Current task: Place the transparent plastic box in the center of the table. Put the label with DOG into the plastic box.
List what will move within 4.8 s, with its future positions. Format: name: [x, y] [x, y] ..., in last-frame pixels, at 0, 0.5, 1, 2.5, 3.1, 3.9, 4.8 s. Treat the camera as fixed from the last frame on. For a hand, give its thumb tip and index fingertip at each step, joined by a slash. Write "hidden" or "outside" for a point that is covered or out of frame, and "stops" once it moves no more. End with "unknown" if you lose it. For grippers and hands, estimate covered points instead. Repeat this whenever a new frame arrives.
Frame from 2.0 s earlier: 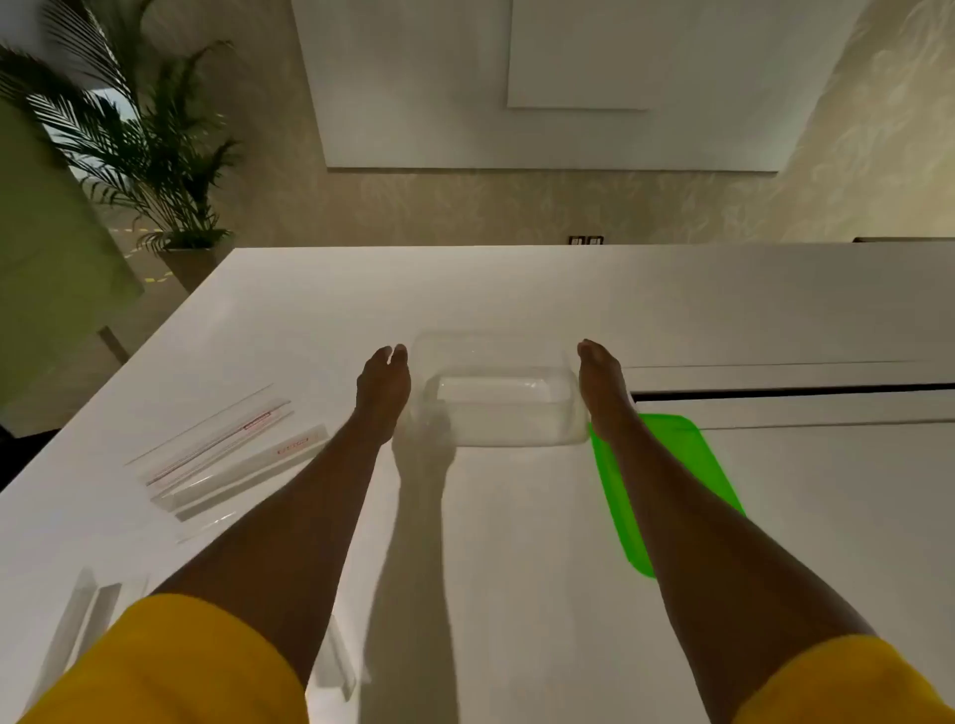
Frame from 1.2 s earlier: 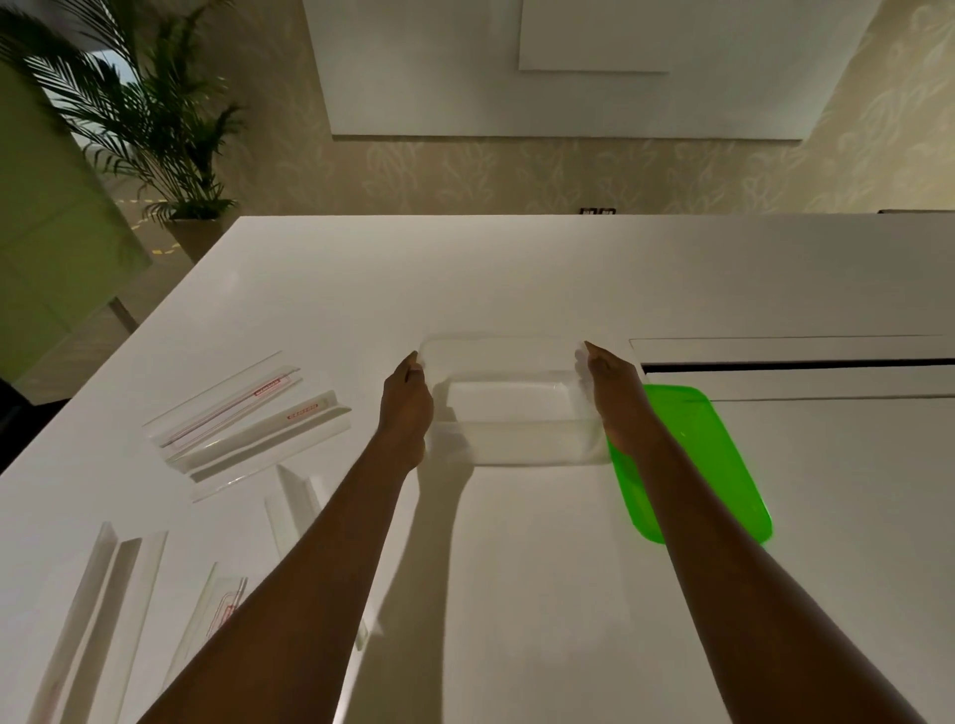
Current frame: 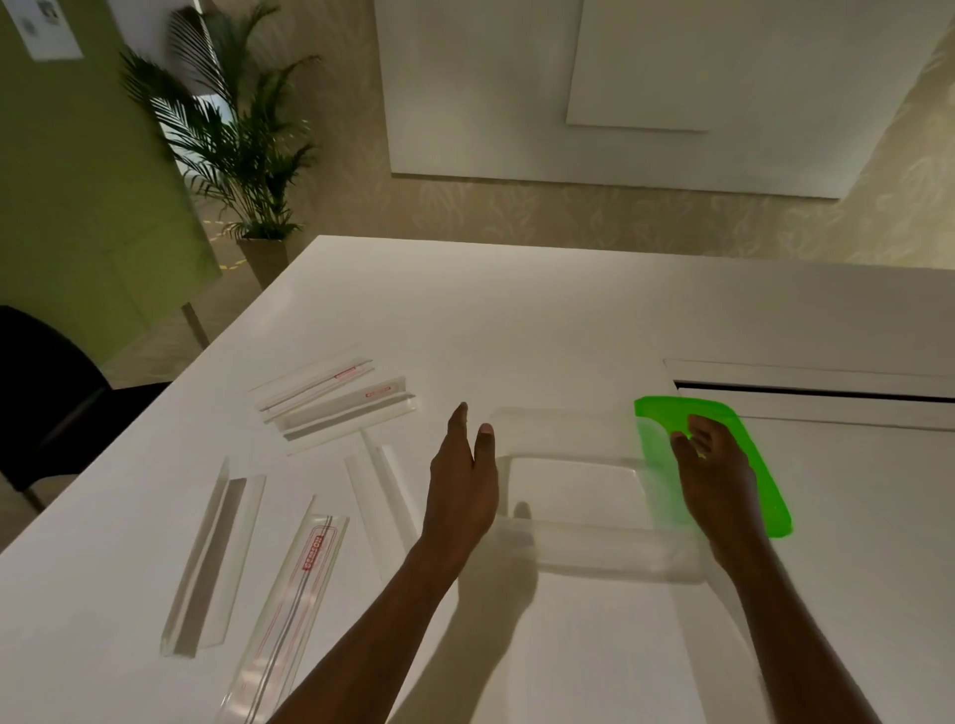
DOG label in clear holder: [312, 382] [312, 382] [325, 375] [356, 325] [394, 337] [423, 416] [583, 457]
left hand: [481, 424]/[463, 399] [350, 377]/[343, 358] [278, 378]/[265, 358] [324, 362]/[321, 309] [334, 367]/[357, 363] [374, 462]/[385, 411] [527, 467]/[535, 437]
right hand: [675, 436]/[686, 421] [506, 396]/[514, 365] [337, 382]/[344, 357] [362, 327]/[400, 316] [377, 388]/[361, 360] [516, 396]/[519, 374] [620, 483]/[617, 442]

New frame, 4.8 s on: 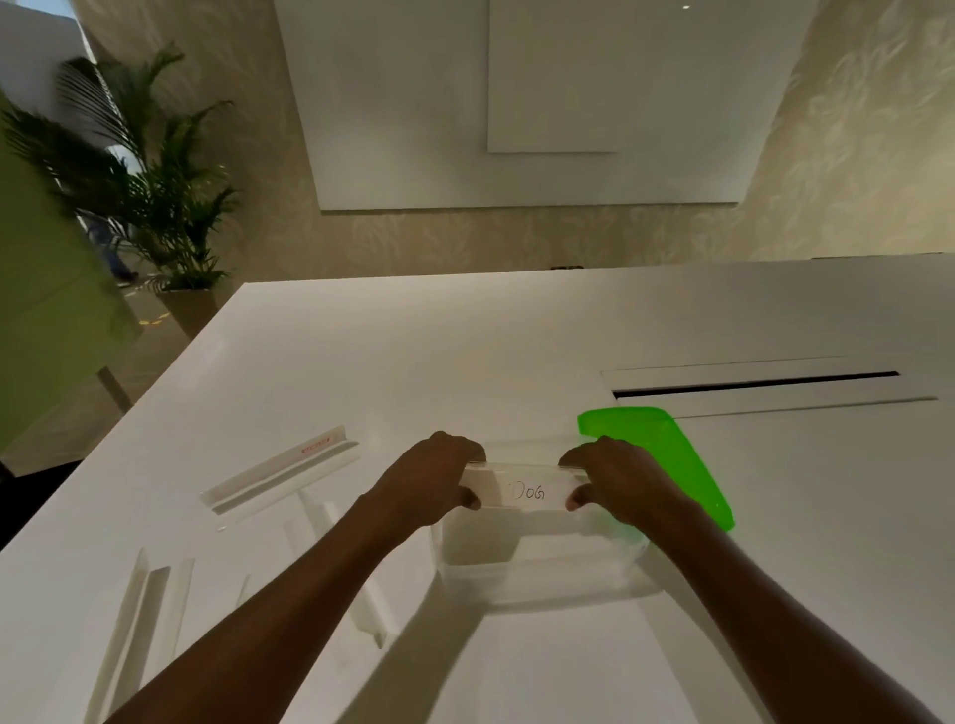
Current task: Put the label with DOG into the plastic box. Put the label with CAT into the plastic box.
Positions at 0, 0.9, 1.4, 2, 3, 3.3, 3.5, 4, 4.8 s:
DOG label in clear holder: [525, 490] [525, 501] [476, 511] stops
CAT label in clear holder: [281, 473] [281, 473] [281, 473] [284, 454] [248, 407] [258, 432] [288, 454] [379, 504] [533, 494]
left hand: [475, 505]/[480, 472] [455, 497]/[465, 495] [452, 466]/[450, 440] [256, 481]/[251, 461] [253, 447]/[241, 394] [274, 485]/[285, 427] [293, 507]/[307, 461] [346, 543]/[361, 480] [495, 506]/[492, 460]
right hand: [569, 506]/[562, 464] [572, 495]/[556, 476] [505, 466]/[500, 441] [329, 461]/[329, 426] [333, 392]/[355, 377] [356, 415]/[383, 385] [391, 438]/[413, 400] [496, 525]/[497, 454] [569, 535]/[563, 475]

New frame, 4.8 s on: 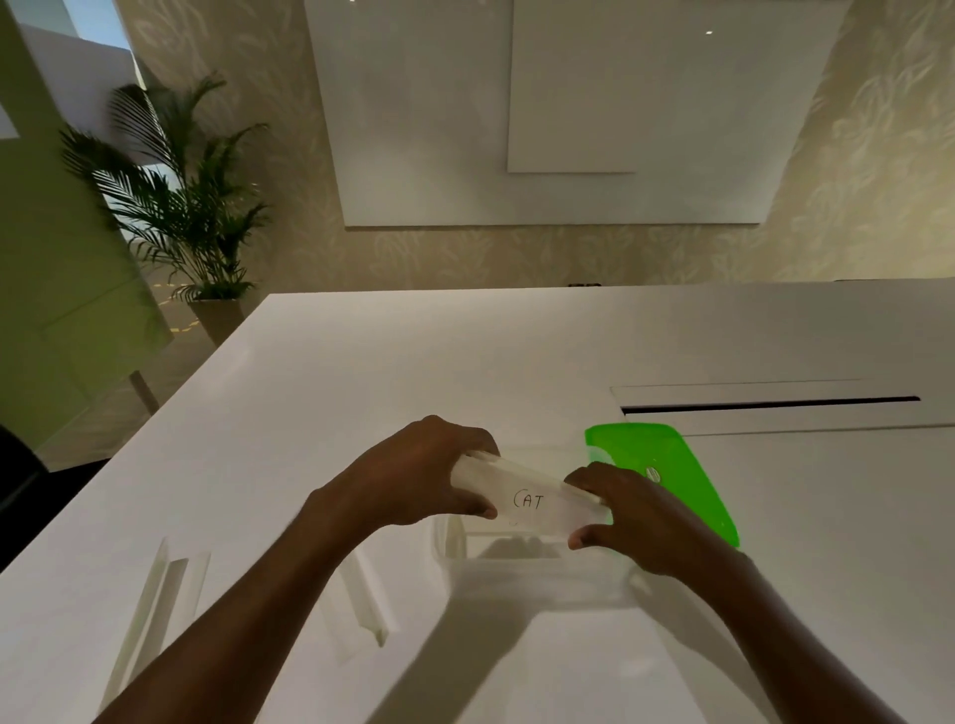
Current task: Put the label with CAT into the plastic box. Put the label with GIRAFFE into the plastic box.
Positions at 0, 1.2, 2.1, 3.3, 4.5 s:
CAT label in clear holder: [530, 499] [532, 554] [542, 544] [536, 561] [536, 561]
GIRAFFE label in clear holder: [157, 615] [157, 615] [157, 615] [158, 614] [313, 556]
left hand: [495, 511]/[494, 466] [482, 558]/[486, 528] [507, 545]/[491, 514] [146, 658]/[129, 625] [284, 616]/[252, 487]
right hand: [568, 544]/[564, 486] [585, 543]/[576, 523] [584, 557]/[561, 522] [151, 656]/[148, 617] [386, 529]/[406, 489]

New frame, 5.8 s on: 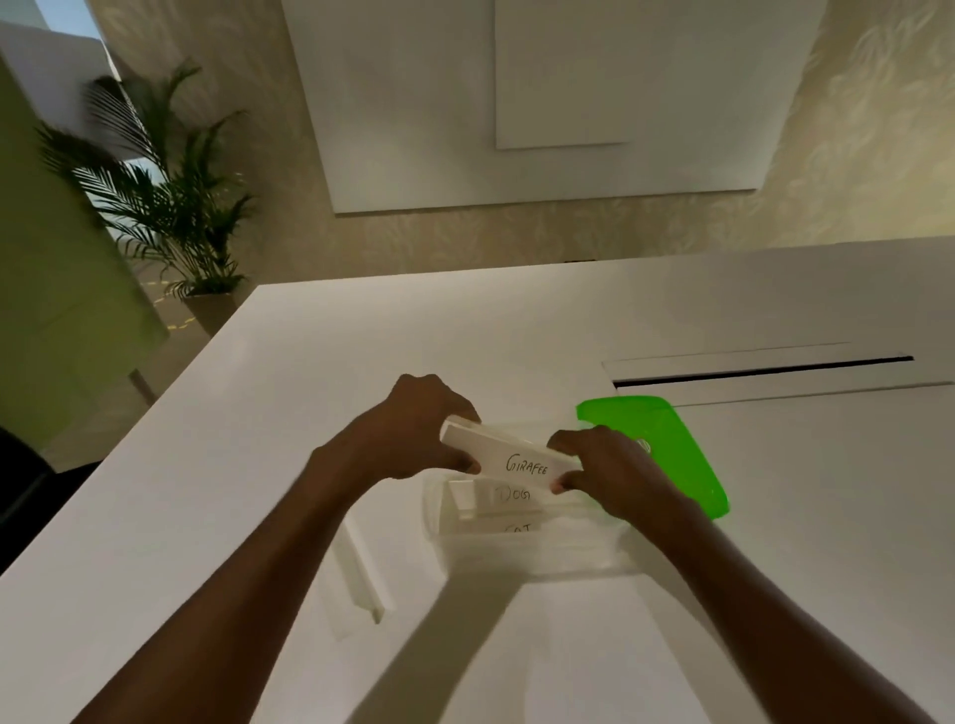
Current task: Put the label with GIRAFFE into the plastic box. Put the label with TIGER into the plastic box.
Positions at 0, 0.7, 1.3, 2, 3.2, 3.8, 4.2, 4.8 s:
GIRAFFE label in clear holder: [510, 457] [527, 480] [522, 489] [451, 500] stops
TIGER label in clear holder: [352, 575] [352, 575] [352, 575] [352, 575] [322, 538] [304, 481] [348, 451] [410, 470]
left hand: [481, 467]/[481, 433] [469, 495]/[464, 462] [477, 500]/[466, 468] [440, 458]/[429, 420] [324, 483]/[286, 503] [282, 437]/[288, 456] [310, 447]/[311, 455] [357, 472]/[352, 429]
right hand: [555, 488]/[555, 460] [572, 491]/[570, 472] [564, 491]/[554, 457] [492, 476]/[491, 449] [368, 598]/[330, 537] [292, 561]/[340, 463] [405, 484]/[426, 452] [488, 472]/[500, 445]

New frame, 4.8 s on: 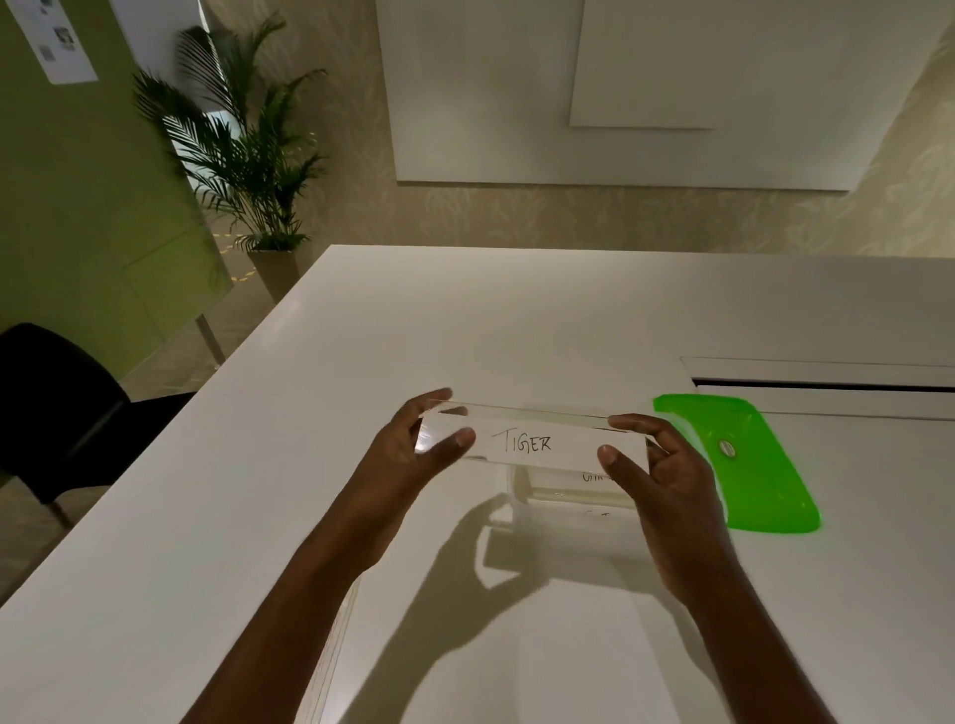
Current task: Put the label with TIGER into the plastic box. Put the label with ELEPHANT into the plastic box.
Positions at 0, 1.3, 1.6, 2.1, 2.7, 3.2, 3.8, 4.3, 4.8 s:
TIGER label in clear holder: [530, 440] [615, 471] [609, 491] [607, 511] [604, 508] [607, 520] stops
ELEPHANT label in clear holder: [331, 657] [331, 657] [331, 657] [331, 657] [331, 657] [331, 657] [331, 657] [321, 595] [322, 554]
left hand: [477, 435]/[459, 393] [584, 473]/[578, 439] [571, 492]/[558, 460] [556, 515]/[555, 479] [579, 516]/[557, 484] [568, 481]/[558, 446] [342, 555]/[317, 514] [314, 584]/[311, 582] [316, 543]/[317, 533]
right hand: [601, 453]/[611, 428] [651, 513]/[638, 463] [658, 520]/[650, 488] [659, 513]/[651, 492] [627, 506]/[627, 476] [627, 464]/[629, 463] [421, 522]/[417, 497] [358, 578]/[359, 543] [362, 546]/[364, 545]

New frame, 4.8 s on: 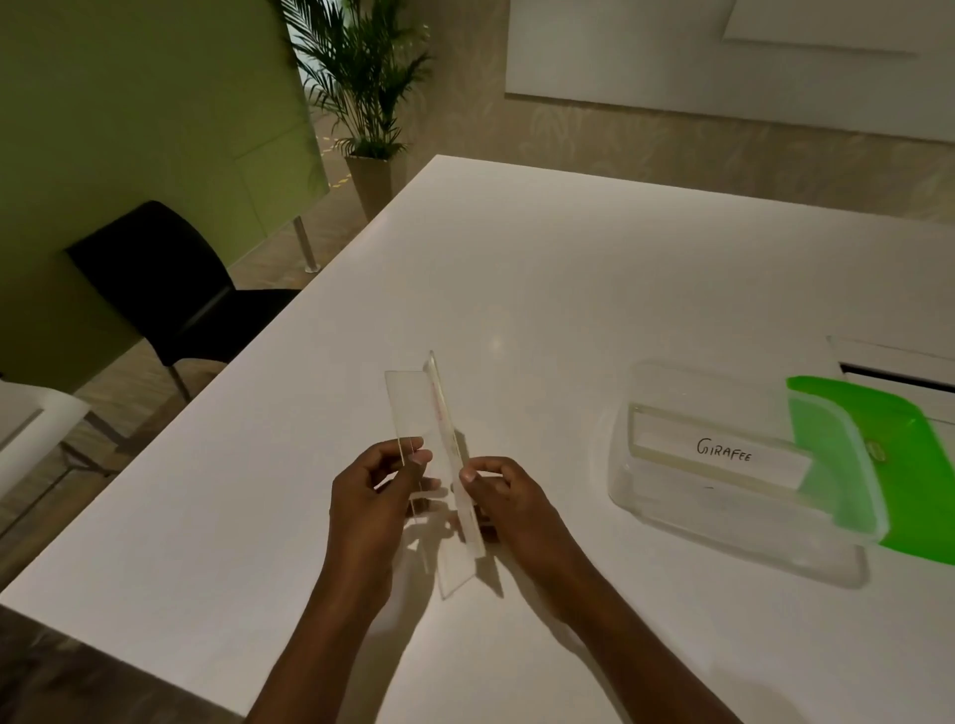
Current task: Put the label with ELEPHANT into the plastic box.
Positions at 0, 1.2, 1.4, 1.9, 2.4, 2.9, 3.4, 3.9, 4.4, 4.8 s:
ELEPHANT label in clear holder: [436, 470] [571, 488] [611, 481] [714, 462] [762, 415] [761, 412] [752, 431] [734, 447] stops
left hand: [421, 456]/[422, 446] [485, 514]/[508, 463] [521, 507]/[539, 459] [627, 474]/[643, 428] [699, 405]/[699, 379] [712, 393]/[713, 375] [710, 412]/[708, 391] [683, 438]/[683, 414] [688, 434]/[675, 411] [698, 403]/[699, 379]
right hand: [468, 469]/[464, 468] [599, 542]/[625, 433] [722, 475]/[710, 422] [794, 468]/[793, 449] [810, 443]/[814, 414] [797, 437]/[794, 418] [781, 455]/[792, 460] [784, 463]/[779, 450] [785, 451]/[785, 439] [796, 429]/[798, 406]

